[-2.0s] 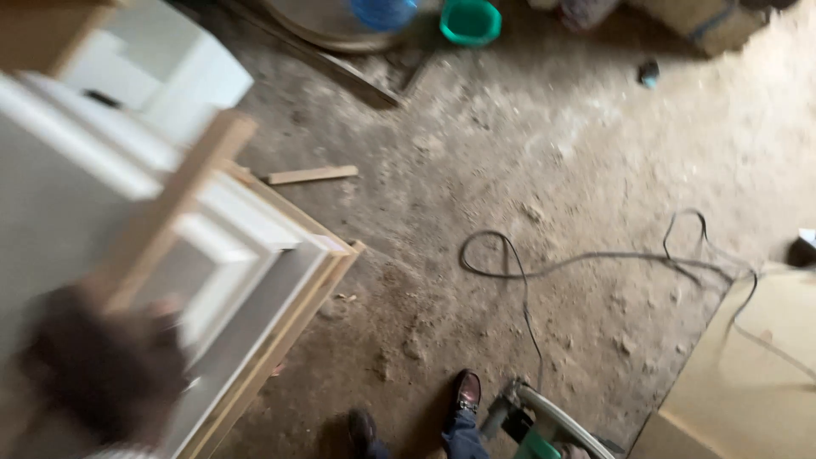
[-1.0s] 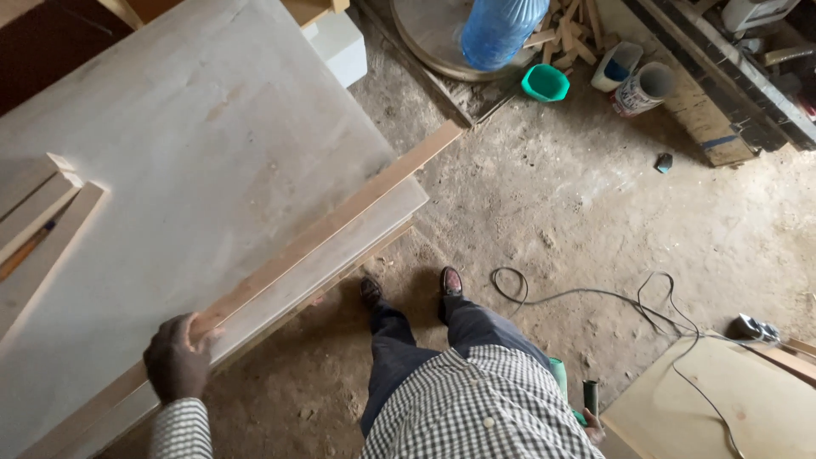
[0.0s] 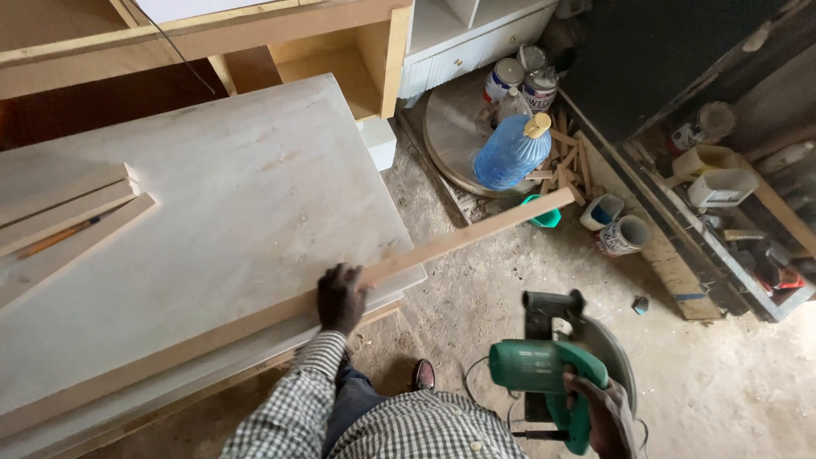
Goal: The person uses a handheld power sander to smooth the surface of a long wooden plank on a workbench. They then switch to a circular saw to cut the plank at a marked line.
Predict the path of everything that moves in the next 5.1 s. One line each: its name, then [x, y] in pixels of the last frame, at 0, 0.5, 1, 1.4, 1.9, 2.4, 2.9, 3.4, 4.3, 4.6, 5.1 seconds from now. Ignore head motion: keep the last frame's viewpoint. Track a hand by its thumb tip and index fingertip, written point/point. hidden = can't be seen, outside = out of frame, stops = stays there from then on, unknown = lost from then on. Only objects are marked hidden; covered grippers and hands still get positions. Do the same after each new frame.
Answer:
green circular saw: [564, 372] [523, 345] [475, 312] [437, 287] [418, 275] [414, 272] [417, 273] [419, 268] [415, 263] [415, 261] [415, 255]
long wooden strip: [296, 310] [396, 265] [347, 285] [304, 303] [308, 303] [311, 302] [311, 303] [315, 299] [319, 298] stops
left hand: [369, 284]/[359, 267] [389, 285]/[381, 259] unknown

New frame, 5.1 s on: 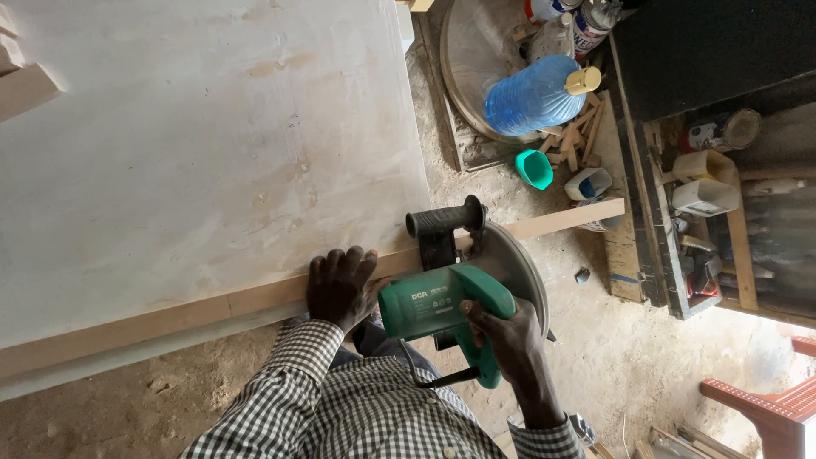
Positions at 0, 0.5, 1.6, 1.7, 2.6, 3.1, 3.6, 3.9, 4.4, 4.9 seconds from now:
green circular saw: [459, 296] [459, 287] [493, 310] [513, 341] [499, 369] [482, 352] [467, 336] [469, 336] stops
long wooden strip: [312, 286] [314, 284] [207, 316] [213, 315] [283, 298] [300, 300] [296, 298] [297, 298] [302, 298] [304, 296]
left hand: [387, 281]/[370, 257] [373, 288]/[370, 257] [367, 286]/[366, 261] [320, 296]/[329, 265] [402, 279]/[405, 251] [378, 294]/[366, 274] [382, 291]/[362, 280] stops
right hand: [464, 304]/[477, 328] [465, 295]/[477, 319] [509, 313]/[519, 326] [532, 344]/[539, 356] [512, 377]/[519, 391] [492, 357]/[500, 371] [471, 344]/[483, 356] [472, 344]/[483, 357] [474, 346]/[483, 354] [481, 346]/[487, 353]

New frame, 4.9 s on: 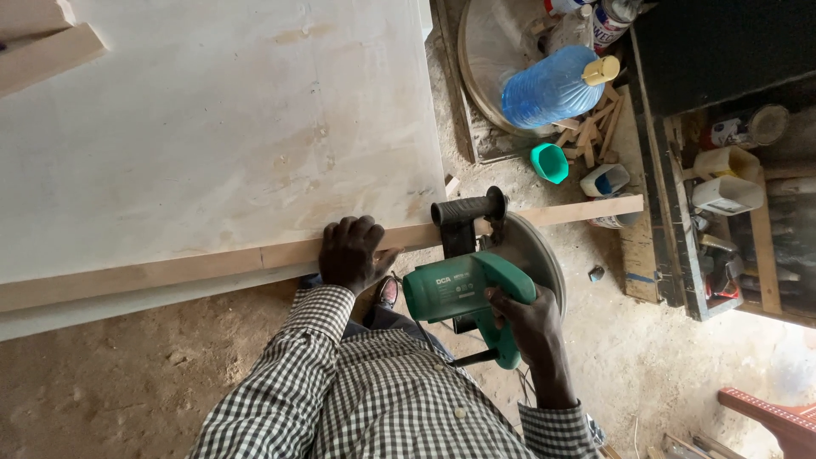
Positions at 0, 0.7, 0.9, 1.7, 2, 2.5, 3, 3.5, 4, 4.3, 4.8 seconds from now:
green circular saw: [481, 282] [485, 276] [486, 274] [486, 268] [486, 264] [488, 259] [483, 247] [490, 240] [554, 338] [541, 354] [501, 325]
long wooden strip: [319, 250] [328, 249] [331, 250] [338, 248] [336, 248] [339, 248] [336, 247] [210, 272] [220, 263] [270, 274] [313, 238]
left hand: [395, 248]/[375, 239] [396, 249]/[376, 239] [396, 249]/[377, 238] [399, 249]/[379, 235] [400, 248]/[378, 235] [399, 247]/[379, 235] [392, 246]/[378, 233] [386, 251]/[379, 235] [166, 292]/[153, 262] [322, 264]/[308, 260] [392, 255]/[381, 231]
right hand: [487, 295]/[493, 302] [488, 289]/[493, 299] [489, 290]/[496, 300] [489, 287]/[495, 296] [489, 280]/[496, 291] [491, 276]/[495, 287] [488, 262]/[494, 272] [497, 246]/[506, 260] [561, 342]/[565, 363] [552, 360]/[556, 383] [513, 333]/[517, 342]

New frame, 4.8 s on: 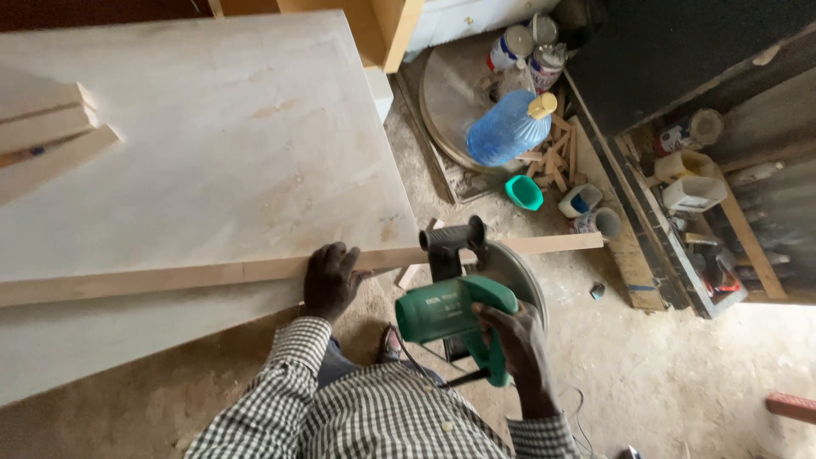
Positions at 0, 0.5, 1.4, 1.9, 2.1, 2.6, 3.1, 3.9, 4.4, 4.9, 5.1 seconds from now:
green circular saw: [468, 306] [442, 285] [433, 269] [435, 266] [435, 265] [438, 262] [440, 259] [440, 251] [436, 243] stops
long wooden strip: [301, 266] [295, 282] [299, 278] [305, 275] [305, 276] [311, 275] [313, 274] [314, 274] [310, 274] [300, 279] [222, 299]
right hand: [478, 310]/[485, 321] [443, 289]/[455, 299] [433, 277]/[445, 286] [436, 274]/[446, 285] [437, 273]/[447, 285] [440, 270]/[449, 280] [440, 267]/[450, 279] [441, 259]/[452, 269] [436, 252]/[447, 265] [432, 244]/[444, 256] [441, 242]/[454, 256]

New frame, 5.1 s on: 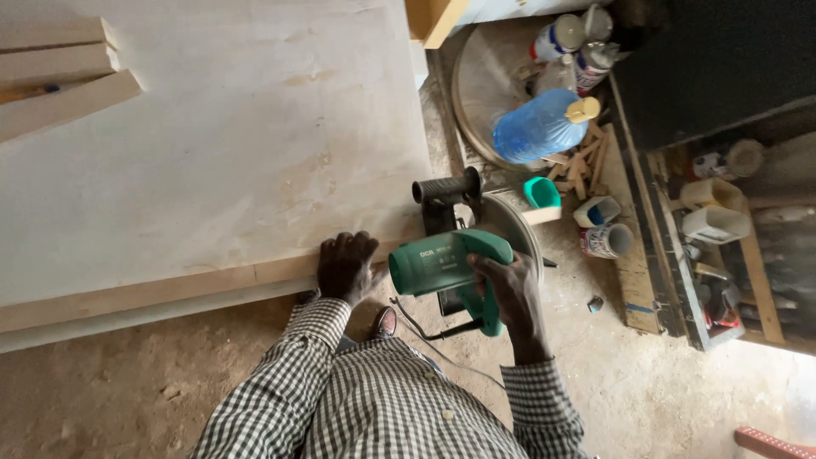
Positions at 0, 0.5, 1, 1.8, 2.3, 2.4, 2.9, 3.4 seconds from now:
green circular saw: [464, 258] [528, 333] [518, 359] [467, 310] [460, 296] [461, 292] [458, 288] [456, 288]
long wooden strip: [229, 278] [224, 281] [402, 255] [430, 256] [427, 253] stops
left hand: [380, 268]/[374, 250] [182, 305]/[169, 270] [384, 267]/[378, 247] [382, 271]/[375, 247] [381, 266]/[378, 245] stops
right hand: [470, 262]/[481, 278] [541, 343]/[543, 362] [528, 363]/[533, 390] [470, 315]/[478, 327] [463, 303]/[470, 314] stops

